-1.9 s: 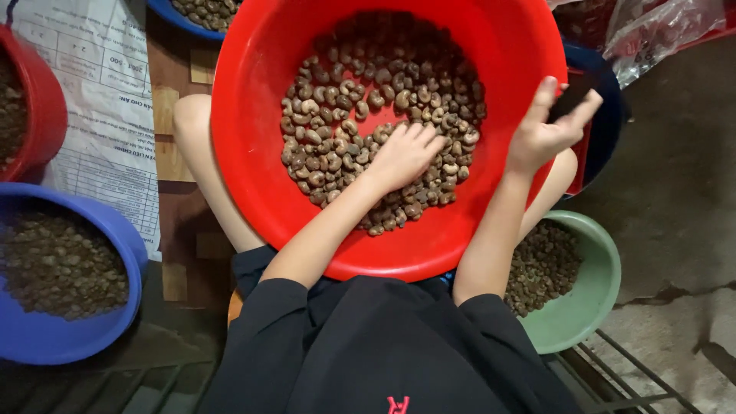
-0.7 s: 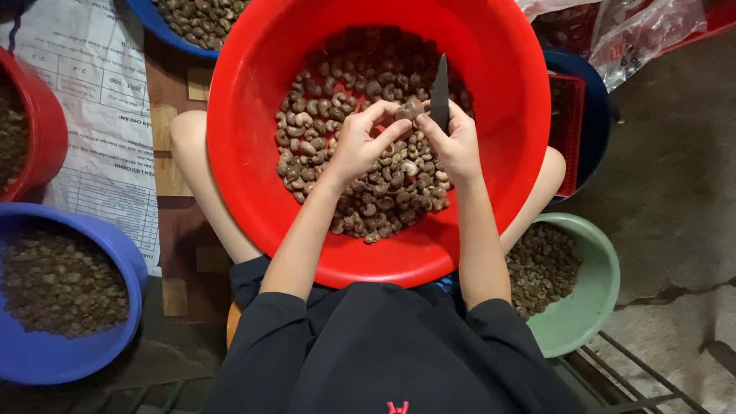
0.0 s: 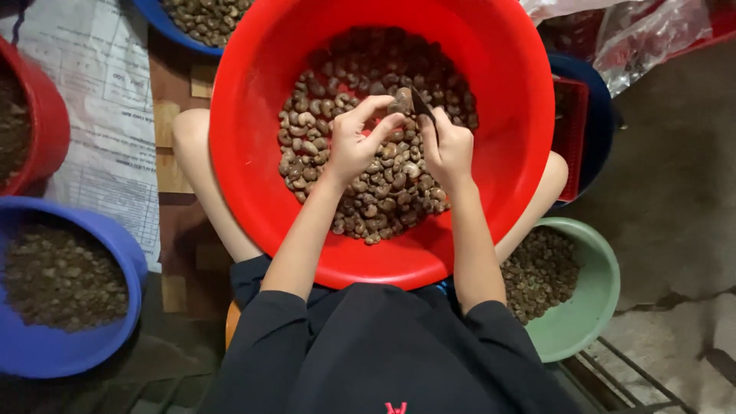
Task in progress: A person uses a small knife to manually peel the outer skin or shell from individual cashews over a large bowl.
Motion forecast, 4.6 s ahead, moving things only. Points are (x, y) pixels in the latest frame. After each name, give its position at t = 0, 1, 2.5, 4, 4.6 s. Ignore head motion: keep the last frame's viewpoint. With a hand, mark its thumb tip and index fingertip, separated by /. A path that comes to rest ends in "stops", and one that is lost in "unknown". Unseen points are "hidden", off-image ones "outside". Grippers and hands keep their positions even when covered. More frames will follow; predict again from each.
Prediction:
small dark knife: (423, 109) (415, 121) (423, 109) (407, 111) (422, 118)
brown cashew: (403, 101) (397, 133) (402, 116) (394, 100) (384, 101)
left hand: (398, 117)/(397, 104) (395, 141)/(391, 138) (396, 128)/(394, 113) (394, 121)/(390, 95) (394, 126)/(386, 93)
right hand: (420, 116)/(425, 129) (398, 136)/(400, 124) (427, 120)/(430, 125) (417, 122)/(416, 111) (423, 118)/(423, 108)

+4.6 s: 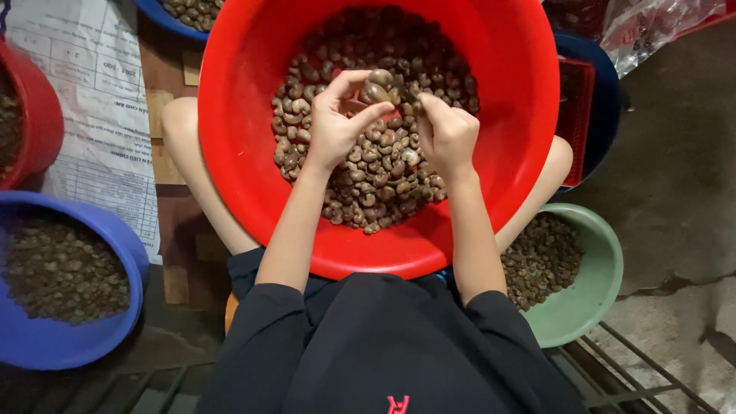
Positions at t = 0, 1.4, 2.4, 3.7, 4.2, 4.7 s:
small dark knife: (419, 103) (607, 115) (422, 84) (423, 80) (418, 96) (412, 105)
brown cashew: (378, 86) (579, 84) hidden hidden hidden hidden
brown cashew: hidden hidden (404, 99) (403, 97) (387, 87) (386, 89)
left hand: (389, 113)/(381, 77) (407, 153)/(404, 149) (398, 109)/(400, 94) (395, 105)/(397, 90) (388, 102)/(396, 92) (382, 106)/(392, 103)
right hand: (420, 104)/(420, 93) (591, 92)/(608, 98) (402, 98)/(409, 93) (411, 96)/(410, 92) (421, 101)/(416, 110) (417, 106)/(422, 119)

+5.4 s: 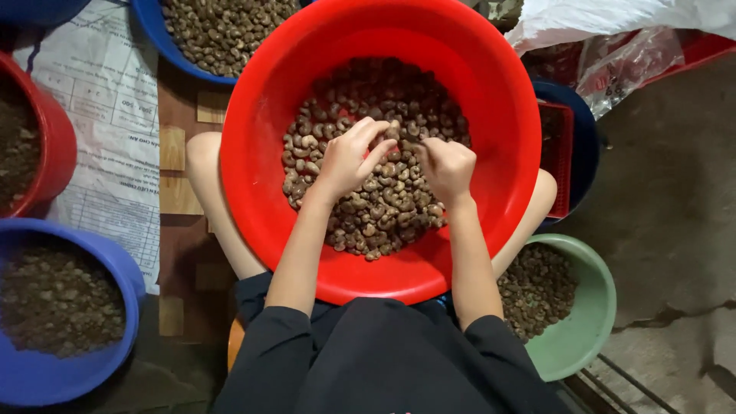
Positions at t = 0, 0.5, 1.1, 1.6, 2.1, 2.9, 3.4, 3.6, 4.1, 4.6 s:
small dark knife: (421, 146) (430, 126) (411, 122) (423, 130) (430, 116) (435, 119) (652, 131) (570, 102) (415, 112) (424, 116)
brown cashew: (392, 130) (408, 138) (391, 118) (406, 133) (405, 126) (414, 138) hidden hidden hidden hidden
left hand: (394, 144)/(391, 131) (406, 159)/(407, 136) (391, 130)/(390, 118) (400, 144)/(398, 131) (407, 144)/(410, 128) (405, 148)/(410, 145) (382, 165)/(376, 159) (382, 159)/(379, 156) (398, 143)/(399, 136) (392, 132)/(397, 122)
right hand: (419, 140)/(424, 147) (412, 135)/(415, 142) (411, 138)/(417, 148) (414, 135)/(418, 137) (415, 129)/(418, 130) (415, 130)/(416, 127) (624, 113)/(669, 129) (542, 98)/(576, 95) (411, 127)/(409, 127) (401, 126)/(405, 119)

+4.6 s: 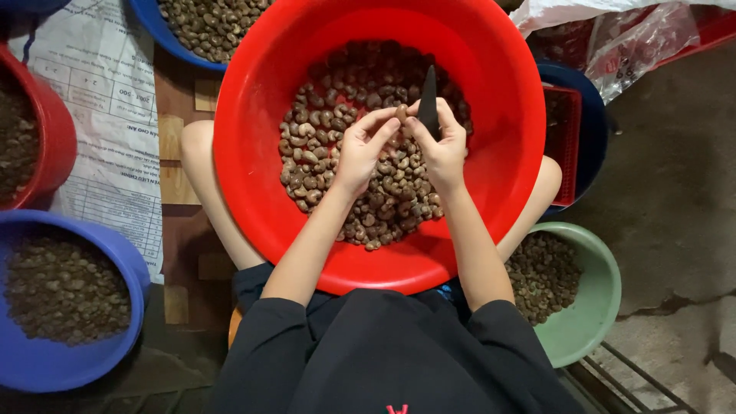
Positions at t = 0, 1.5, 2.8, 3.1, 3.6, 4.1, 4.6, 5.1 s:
small dark knife: (428, 106) (425, 111) (416, 98) (411, 96) (416, 107) (637, 113) (604, 106) (593, 99)
left hand: (395, 122)/(400, 112) (391, 130)/(394, 109) (400, 136)/(399, 116) (392, 123)/(397, 114) (389, 128)/(393, 120) (433, 197)/(438, 171) (434, 118)/(454, 107) (394, 144)/(388, 136)
right hand: (404, 116)/(408, 109) (411, 115)/(415, 122) (408, 118)/(406, 118) (410, 115)/(402, 122) (419, 113)/(426, 125) (601, 102)/(630, 98) (584, 102)/(600, 101) (577, 101)/(584, 100)

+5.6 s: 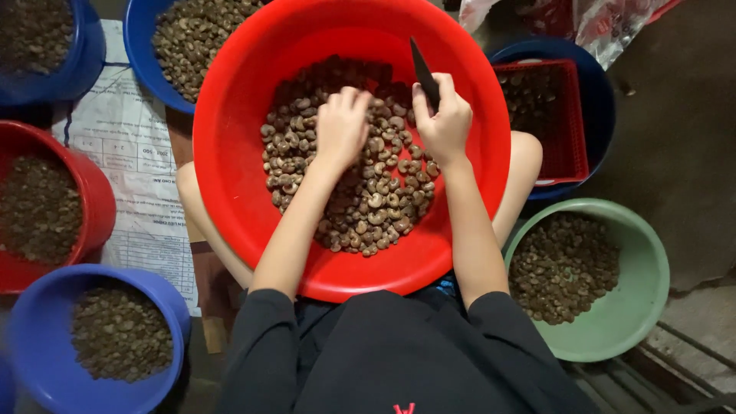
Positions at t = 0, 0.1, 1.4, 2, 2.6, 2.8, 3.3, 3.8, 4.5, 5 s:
small dark knife: (425, 78) (416, 84) (375, 111) (386, 96) (387, 104) (368, 118) (391, 98) (385, 106) (378, 107) (394, 95)
brown cashew: hidden hidden (360, 109) (356, 109) (365, 114) (348, 107) (363, 121) (354, 108) (343, 111) (374, 126)
left hand: (362, 117)/(363, 93) (376, 110)/(375, 105) (352, 115)/(362, 113) (354, 122)/(361, 114) (364, 125)/(365, 111) (347, 118)/(345, 106) (361, 129)/(359, 117) (358, 122)/(363, 115) (340, 120)/(352, 126) (365, 127)/(381, 145)
right hand: (418, 89)/(423, 83) (411, 91)/(420, 84) (383, 111)/(389, 119) (392, 106)/(400, 115) (374, 116)/(377, 118) (374, 121)/(381, 126) (375, 113)/(380, 110) (375, 119)/(373, 113) (387, 119)/(393, 123) (382, 119)/(381, 116)

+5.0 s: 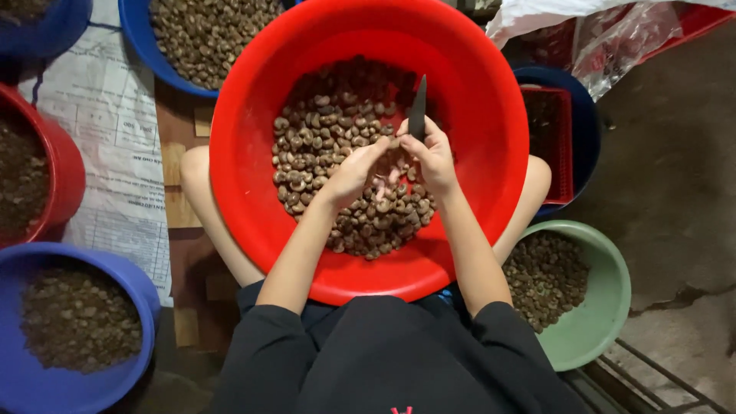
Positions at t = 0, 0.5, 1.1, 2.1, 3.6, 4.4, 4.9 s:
small dark knife: (417, 113) (398, 129) (572, 119) (468, 96) (411, 113) (415, 128) (406, 136)
brown cashew: (394, 140) (371, 116) hidden hidden hidden hidden hidden
left hand: (386, 142)/(400, 161) (372, 122)/(377, 133) (356, 156)/(356, 140) (400, 200)/(402, 183) (383, 129)/(390, 117) (377, 131)/(384, 118) (373, 133)/(387, 124)
right hand: (403, 134)/(401, 131) (408, 126)/(407, 127) (539, 105)/(572, 112) (456, 103)/(452, 115) (390, 135)/(398, 127) (415, 131)/(420, 134) (416, 136)/(421, 140)

